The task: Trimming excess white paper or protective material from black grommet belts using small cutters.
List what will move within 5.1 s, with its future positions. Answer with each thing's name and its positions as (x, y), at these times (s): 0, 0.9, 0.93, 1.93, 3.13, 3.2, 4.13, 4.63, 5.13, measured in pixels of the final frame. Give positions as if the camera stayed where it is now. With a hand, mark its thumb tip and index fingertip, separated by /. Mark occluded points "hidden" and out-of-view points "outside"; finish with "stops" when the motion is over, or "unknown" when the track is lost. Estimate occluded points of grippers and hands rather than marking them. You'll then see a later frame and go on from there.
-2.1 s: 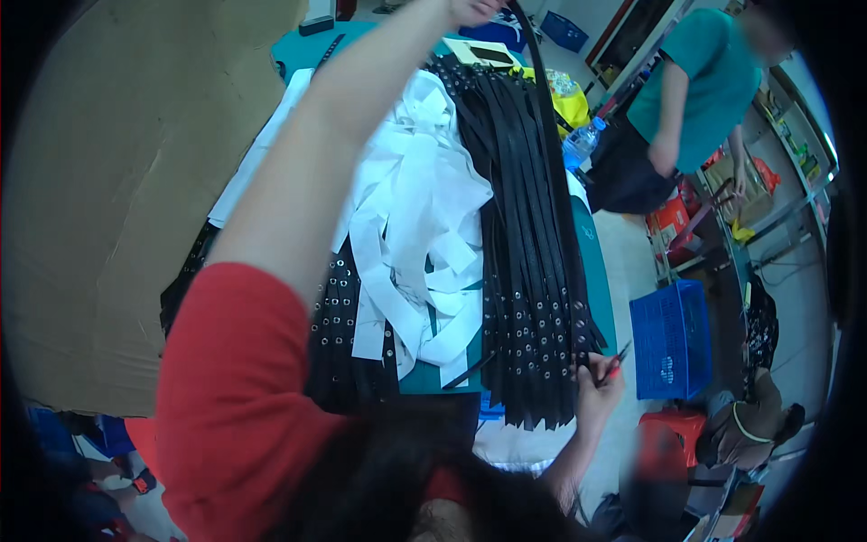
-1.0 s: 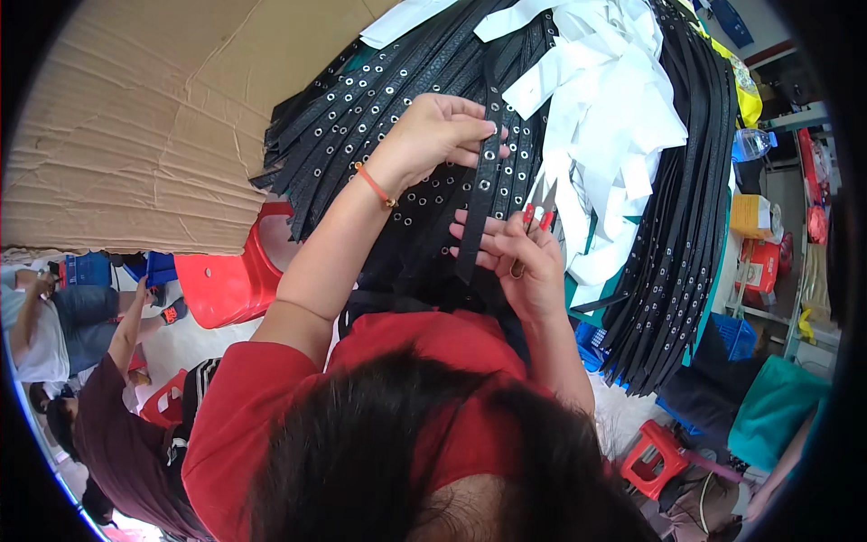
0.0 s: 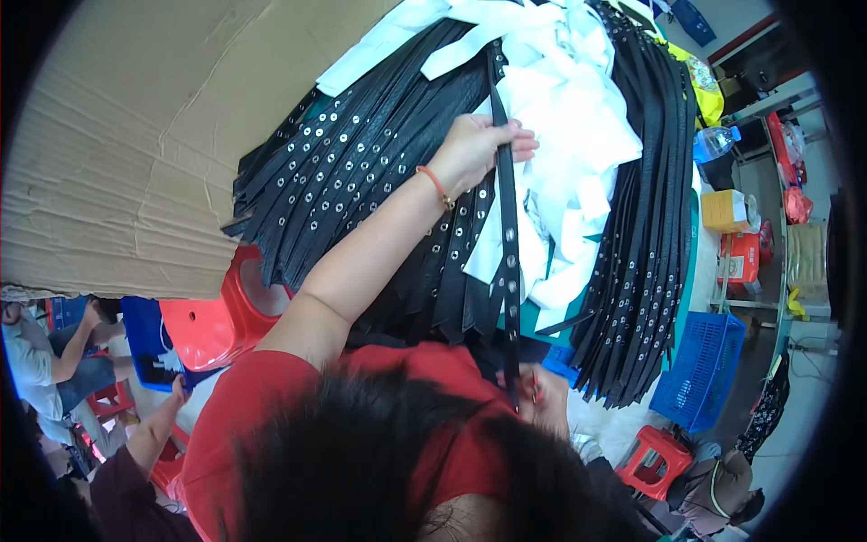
red-handled thread snips: (534, 389) (593, 351) (590, 353) (665, 257) (609, 297) (608, 294) (607, 285) (600, 303) (604, 289)
black grommet belt: (505, 169) (570, 272) (568, 279) (588, 258) (584, 271) (584, 271) (562, 262) (554, 277) (562, 272)
left hand: (517, 122)/(524, 131) (598, 189)/(608, 171) (599, 188)/(608, 169) (590, 269)/(592, 194) (594, 264)/(589, 260) (594, 265)/(590, 260) (580, 210)/(581, 171) (575, 225)/(579, 196) (566, 232)/(582, 213)
right hand: (522, 385)/(510, 376) (549, 340)/(573, 353) (546, 343)/(570, 356) (625, 243)/(643, 267) (630, 273)/(611, 331) (630, 267)/(611, 326) (551, 282)/(578, 298) (541, 297)/(571, 314) (551, 288)/(579, 305)

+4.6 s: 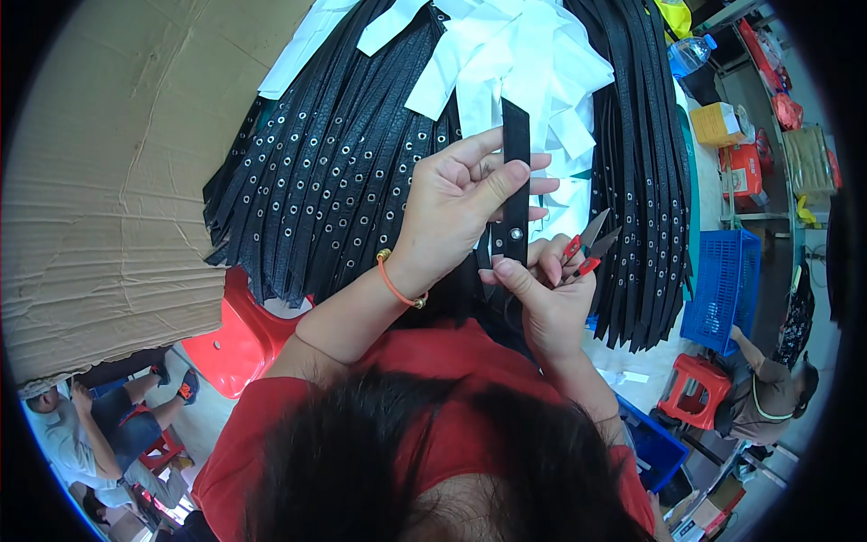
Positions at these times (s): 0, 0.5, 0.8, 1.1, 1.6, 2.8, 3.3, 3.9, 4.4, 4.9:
red-handled thread snips: (583, 253) (587, 234) (596, 233) (596, 245) (555, 229) (557, 209) (581, 190) (574, 207) (587, 235) (619, 244)
black grommet belt: (513, 233) (524, 224) (529, 222) (508, 248) (504, 216) (523, 200) (523, 198) (522, 215) (508, 223) (512, 181)
left hand: (520, 163)/(525, 127) (510, 175)/(533, 146) (525, 182)/(523, 136) (524, 175)/(515, 145) (516, 170)/(516, 161) (529, 176)/(524, 172) (527, 173)/(522, 173) (495, 141)/(481, 109) (437, 79)/(453, 88) (376, 2)/(393, 15)
right hand: (506, 260)/(549, 274) (519, 245)/(559, 260) (522, 247)/(563, 262) (598, 234)/(570, 267) (584, 204)/(569, 276) (575, 191)/(575, 252) (605, 180)/(595, 236) (520, 228)/(557, 236) (533, 268)/(570, 264) (572, 286)/(610, 282)

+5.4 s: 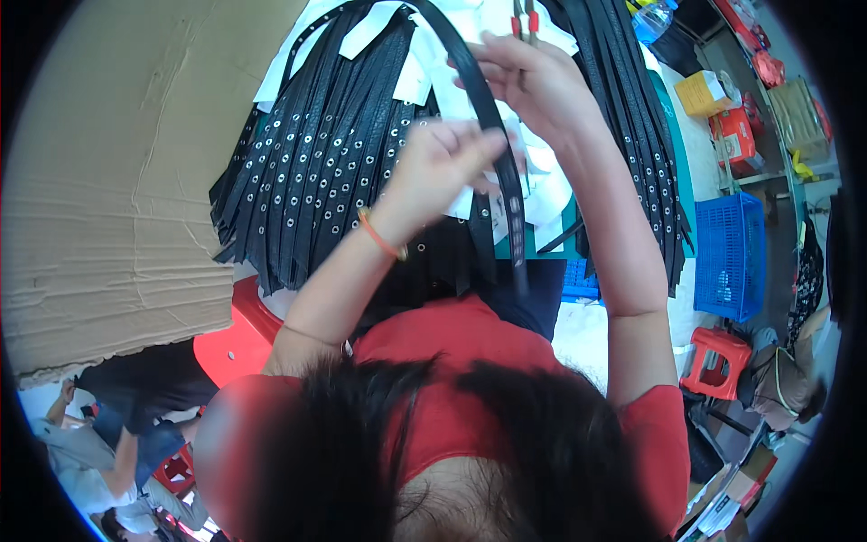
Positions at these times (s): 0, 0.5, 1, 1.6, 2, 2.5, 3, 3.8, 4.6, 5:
red-handled thread snips: (524, 23) (552, 177) (661, 212) (696, 216) (602, 195) (372, 176) (361, 192) (424, 185) (526, 190) (490, 241)
black grommet belt: (427, 14) (429, 65) (489, 42) (655, 57) hidden hidden hidden hidden hidden hidden
black grommet belt: hidden hidden hidden hidden hidden (275, 104) (309, 80) (322, 74) (431, 128) (409, 166)
left hand: (503, 141)/(512, 143) outside outside outside (304, 104)/(288, 92) (286, 131)/(274, 144) (304, 77)/(320, 77) (338, 95)/(351, 71) (404, 65)/(417, 46) (354, 58)/(372, 34)
right hand: (500, 40)/(496, 60) (522, 227)/(548, 214) (639, 246)/(651, 237) (684, 205)/(688, 210) (620, 168)/(627, 154) (345, 201)/(363, 208) (332, 232)/(360, 220) (392, 227)/(416, 221) (486, 192)/(509, 188) (441, 259)/(475, 264)

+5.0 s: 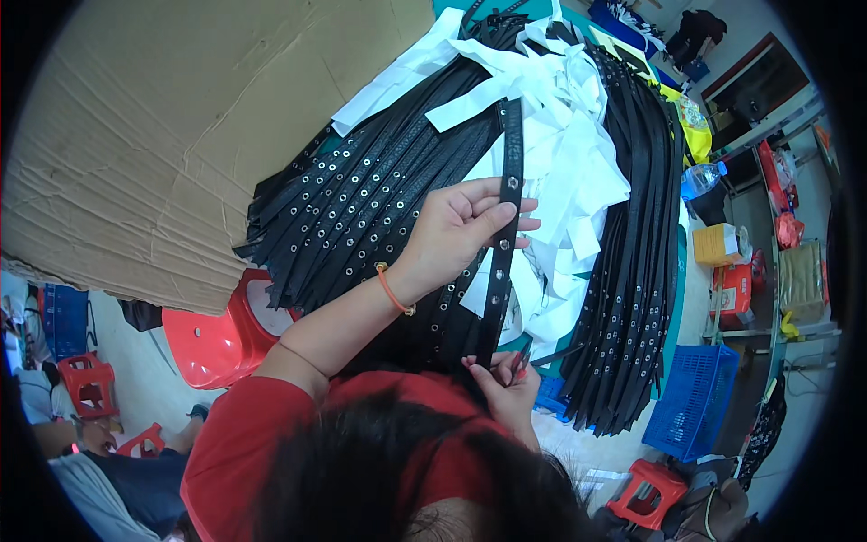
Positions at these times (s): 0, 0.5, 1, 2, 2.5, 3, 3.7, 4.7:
red-handled thread snips: (520, 366) (588, 324) (616, 262) (577, 296) (571, 286) (617, 278) (637, 246) (577, 310)
black grommet belt: (497, 298) (513, 258) (543, 278) (543, 274) (548, 262) (548, 274) (567, 288) (554, 297)
left hand: (511, 207)/(525, 185) (516, 257)/(532, 238) (538, 279)/(538, 271) (538, 269)/(547, 246) (539, 264)/(554, 232) (544, 266)/(544, 258) (557, 288)/(559, 259) (558, 284)/(555, 283)
right hand: (477, 366)/(502, 379) (535, 324)/(559, 337) (573, 259)/(592, 281) (562, 301)/(581, 308) (558, 286)/(577, 294) (603, 276)/(601, 289) (603, 246)/(616, 263) (565, 317)/(588, 309)

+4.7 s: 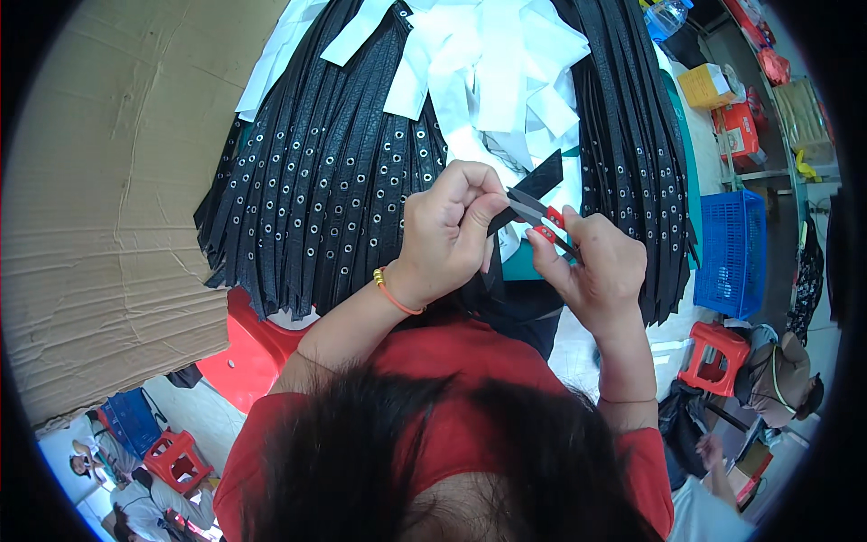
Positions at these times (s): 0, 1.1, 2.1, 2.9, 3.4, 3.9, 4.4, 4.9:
red-handled thread snips: (547, 224) (578, 212) (582, 210) (579, 223) (597, 96) (599, 61) (597, 175) (592, 163)
black grommet belt: (501, 217) (506, 213) (533, 210) (543, 222) (548, 217) (547, 232) (521, 187) (520, 199)
left hand: (500, 196)/(497, 194) (522, 175)/(520, 158) (540, 179)/(537, 174) (546, 195)/(534, 194) (542, 173)/(556, 153) (557, 214)/(570, 182) (465, 72)/(481, 44) (465, 96)/(474, 75)
right hand: (533, 238)/(563, 218) (571, 221)/(590, 205) (576, 226)/(597, 215) (579, 232)/(601, 212) (575, 118)/(575, 114) (588, 74)/(582, 91) (541, 220)/(584, 204) (537, 210)/(582, 200)

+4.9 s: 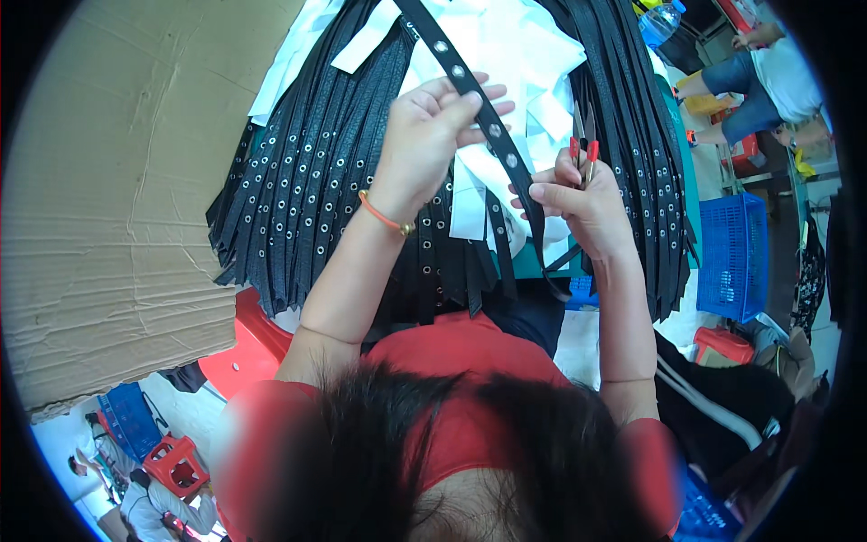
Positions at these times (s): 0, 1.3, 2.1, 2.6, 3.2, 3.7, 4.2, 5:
red-handled thread snips: (584, 150) (651, 201) (768, 221) (716, 215) (388, 203) (426, 225) (445, 233) (517, 244)
black grommet belt: (522, 183) (443, 70) (732, 2) (667, 69) hidden hidden hidden hidden
black grommet belt: hidden hidden hidden hidden (313, 130) (338, 149) (344, 150) (461, 139)
left hand: (473, 93)/(480, 77) (283, 17)/(316, 13) unknown
right hand: (537, 193)/(577, 184) (618, 263)/(645, 246) (743, 233)/(753, 229) (704, 208)/(708, 196) (360, 228)/(385, 230) (387, 265)/(418, 259) (401, 275)/(434, 267) (575, 368)/(582, 369)

